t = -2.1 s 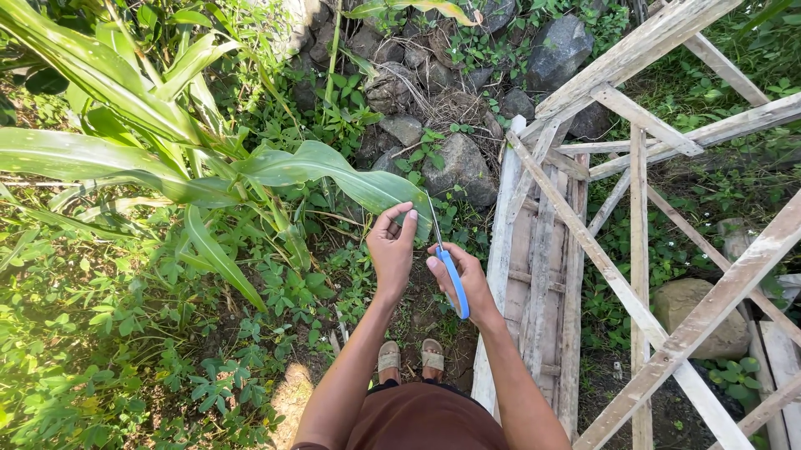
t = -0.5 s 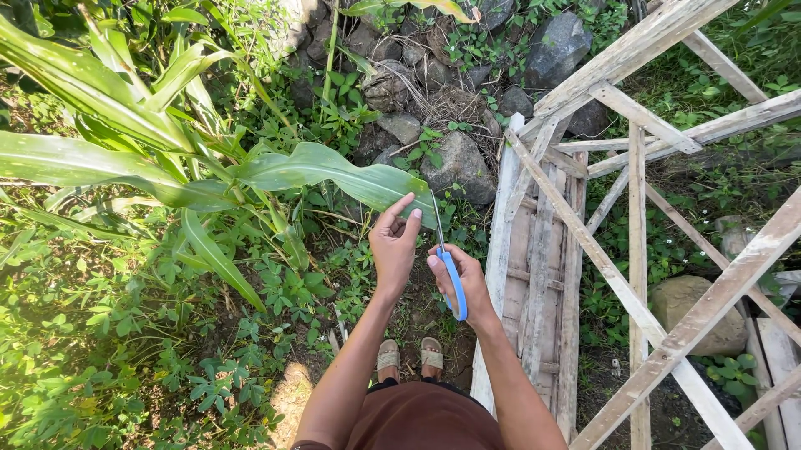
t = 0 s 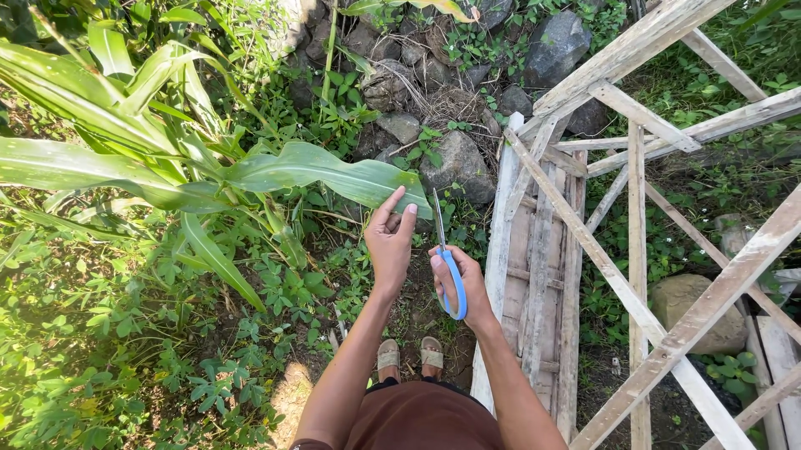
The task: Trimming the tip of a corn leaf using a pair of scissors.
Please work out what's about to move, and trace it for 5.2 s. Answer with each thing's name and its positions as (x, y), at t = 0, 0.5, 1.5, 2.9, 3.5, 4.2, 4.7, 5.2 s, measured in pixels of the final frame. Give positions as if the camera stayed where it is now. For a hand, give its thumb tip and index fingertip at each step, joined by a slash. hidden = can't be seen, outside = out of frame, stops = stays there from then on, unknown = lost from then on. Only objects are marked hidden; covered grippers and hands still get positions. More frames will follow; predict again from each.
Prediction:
left hand: (412, 209)/(401, 187) (412, 208)/(398, 188) (413, 212)/(402, 191) (408, 217)/(405, 206) (411, 212)/(402, 191) (416, 216)/(409, 194) (411, 217)/(407, 193) (414, 211)/(400, 189)

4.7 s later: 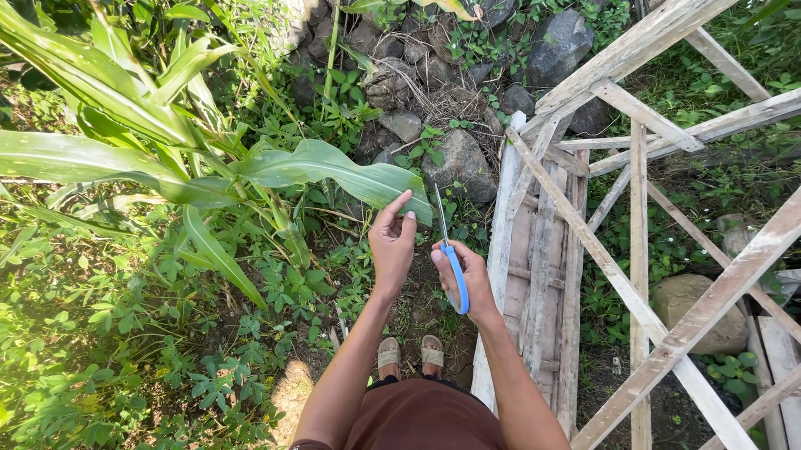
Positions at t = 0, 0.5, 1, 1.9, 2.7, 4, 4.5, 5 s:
blue-handled scissors: (452, 261) (447, 267) (447, 264) (448, 265) (445, 265) stops
right hand: (434, 255)/(432, 252) (430, 263)/(429, 256) (429, 257)/(428, 253) (433, 259)/(430, 258) (427, 261)/(426, 258) (422, 271)/(423, 266) (426, 261)/(424, 258) (425, 260)/(423, 260)

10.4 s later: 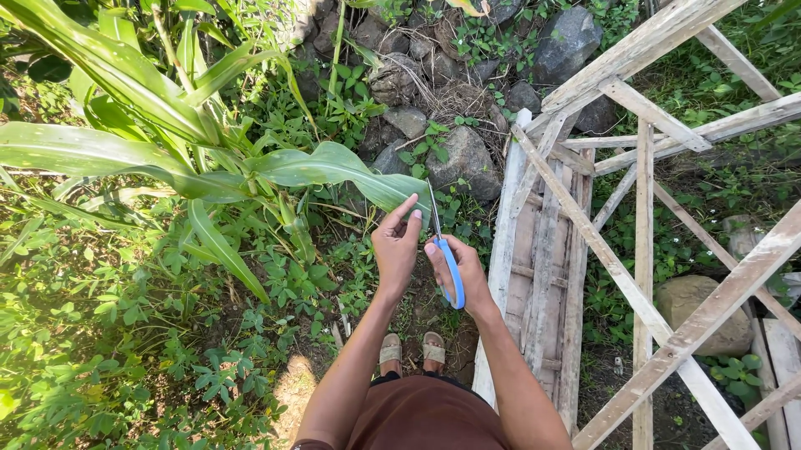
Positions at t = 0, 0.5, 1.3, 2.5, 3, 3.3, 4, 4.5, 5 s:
left hand: (418, 215)/(414, 195) (412, 213)/(402, 190) (413, 218)/(406, 196) (413, 228)/(413, 209) (410, 222)/(407, 206) (414, 226)/(411, 209) (403, 234)/(401, 216) (401, 232)/(398, 216) (406, 225)/(400, 202)
right hand: (428, 247)/(426, 250) (428, 253)/(426, 257) (430, 262)/(428, 260) (432, 263)/(432, 265) (442, 260)/(441, 257) (434, 264)/(435, 261) (420, 263)/(420, 261) (418, 262)/(420, 263) (429, 261)/(430, 255)

